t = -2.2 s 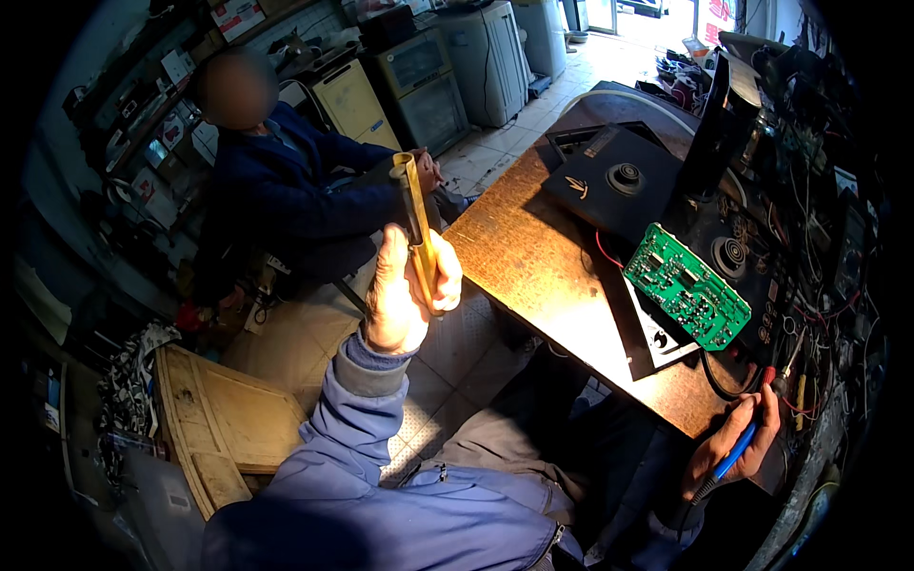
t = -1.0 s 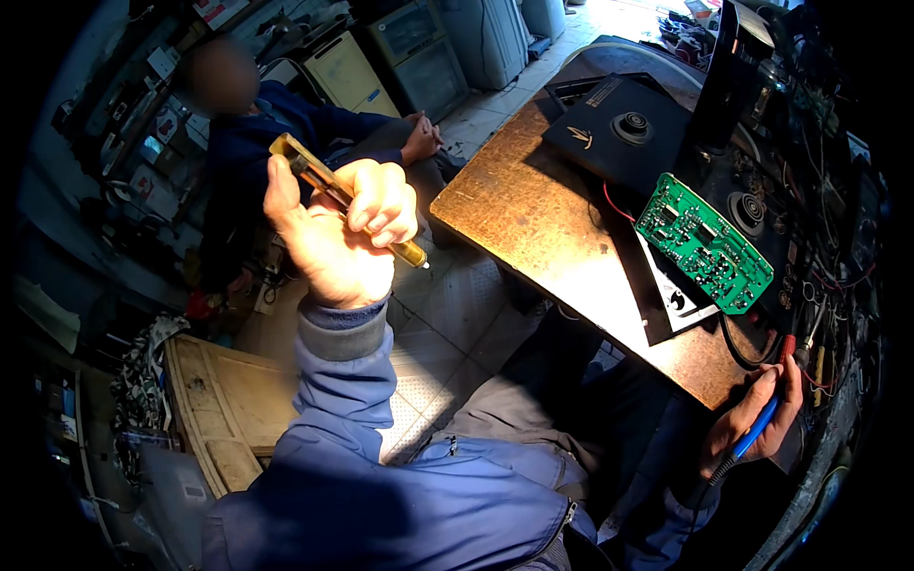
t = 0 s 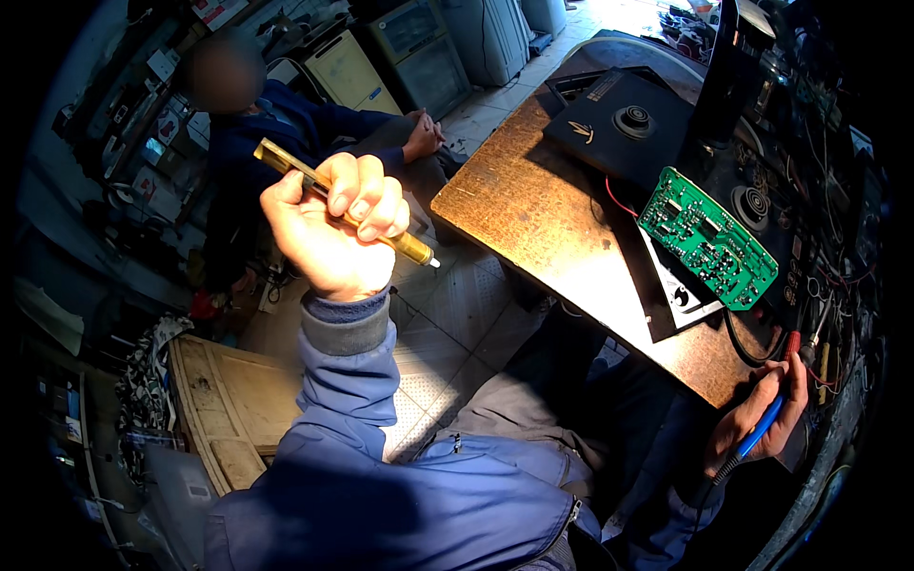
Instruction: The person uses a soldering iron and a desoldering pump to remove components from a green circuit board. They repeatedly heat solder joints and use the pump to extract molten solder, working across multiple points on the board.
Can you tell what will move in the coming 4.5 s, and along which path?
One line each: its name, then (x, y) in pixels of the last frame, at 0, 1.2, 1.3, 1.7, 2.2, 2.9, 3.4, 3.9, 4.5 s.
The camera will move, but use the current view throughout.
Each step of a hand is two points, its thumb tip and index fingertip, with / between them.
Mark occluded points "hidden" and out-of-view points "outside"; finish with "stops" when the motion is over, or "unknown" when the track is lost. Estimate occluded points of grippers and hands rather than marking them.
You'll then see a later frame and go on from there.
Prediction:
yellow desoldering pump: (347, 203) (526, 177) (573, 169) (644, 170) (703, 167) (694, 168) (690, 170) (687, 172) (672, 310)
blue-handled soldering iron: (773, 407) (777, 397) (784, 387) (784, 396) (774, 401) (783, 385) (777, 382) stops
left hand: (292, 168)/(333, 212) (470, 101)/(500, 146) (519, 94)/(580, 154) (612, 117)/(654, 147) (724, 168)/(722, 177) (710, 166)/(712, 170) (700, 166)/(712, 176) (691, 165)/(710, 173) (708, 354)/(723, 266)
right hand: (779, 375)/(798, 353) (776, 397)/(801, 362) (779, 410)/(802, 363) (787, 419)/(797, 365) (775, 409)/(783, 378) (788, 393)/(792, 377) (779, 388)/(784, 371) stops

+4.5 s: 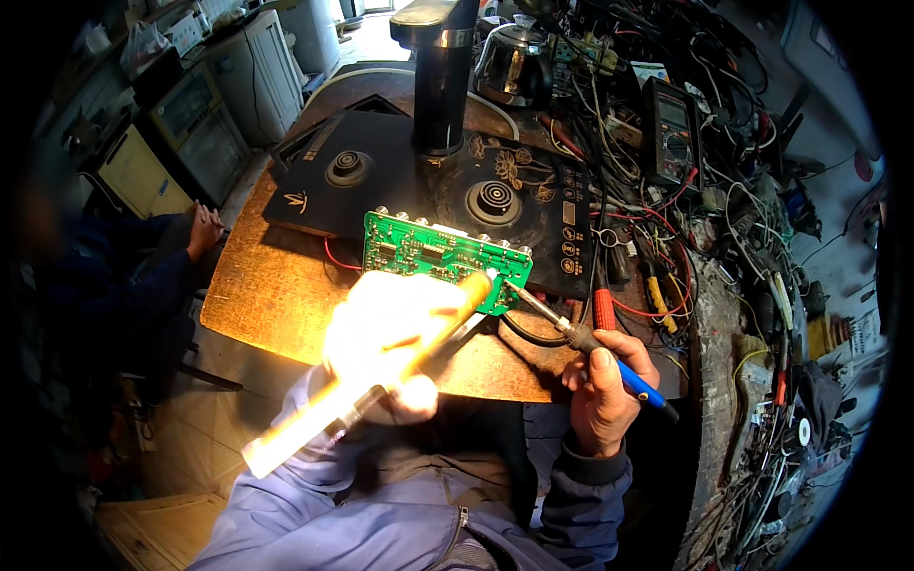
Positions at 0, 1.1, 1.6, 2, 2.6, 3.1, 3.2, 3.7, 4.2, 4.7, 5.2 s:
yellow desoldering pump: (381, 371) (438, 399) (435, 396) (434, 394) (428, 395) (427, 394) (427, 394) (427, 393) (431, 390) (437, 388) (444, 384)
left hand: (448, 393)/(429, 304) (497, 426)/(458, 362) (507, 414)/(463, 353) (507, 401)/(465, 345) (506, 411)/(466, 349) (503, 413)/(462, 352) (503, 413)/(461, 353) (502, 406)/(461, 351) (507, 413)/(467, 344) (514, 406)/(473, 340) (520, 378)/(482, 335)
right hand: (597, 354)/(598, 335) (598, 355)/(596, 338) (589, 362)/(594, 341) (580, 367)/(591, 345) (592, 361)/(594, 343) (575, 370)/(591, 348) (576, 370)/(592, 348) (582, 368)/(593, 345) (582, 368)/(592, 345) (578, 368)/(591, 347) (600, 368)/(604, 350)

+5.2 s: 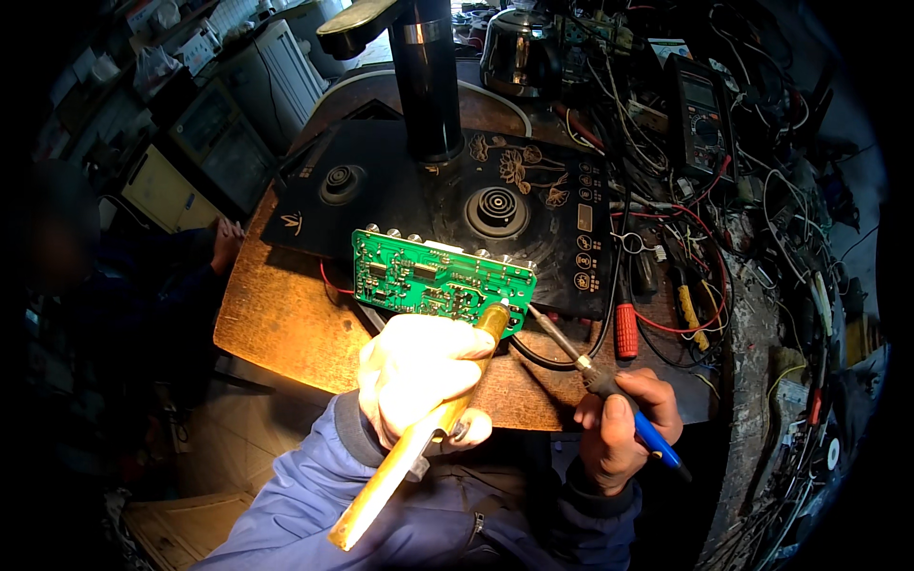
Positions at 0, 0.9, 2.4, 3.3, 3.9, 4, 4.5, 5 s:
yellow desoldering pump: (427, 421) (328, 305) (246, 403) (303, 389) (320, 286) (326, 280) (337, 281) (340, 310)
blue-handled soldering iron: (611, 393) (627, 382) (625, 388) (605, 395) stops
left hand: (510, 419)/(473, 368) (275, 312)/(332, 266) (186, 372)/(220, 404) (292, 416)/(326, 372) (275, 297)/(309, 251) (282, 288)/(313, 241) (291, 289)/(336, 242) (330, 343)/(360, 266)
right hand: (613, 399)/(621, 376) (635, 389)/(638, 370) (620, 381)/(626, 360) (592, 392)/(602, 372) (597, 395)/(604, 371) stops

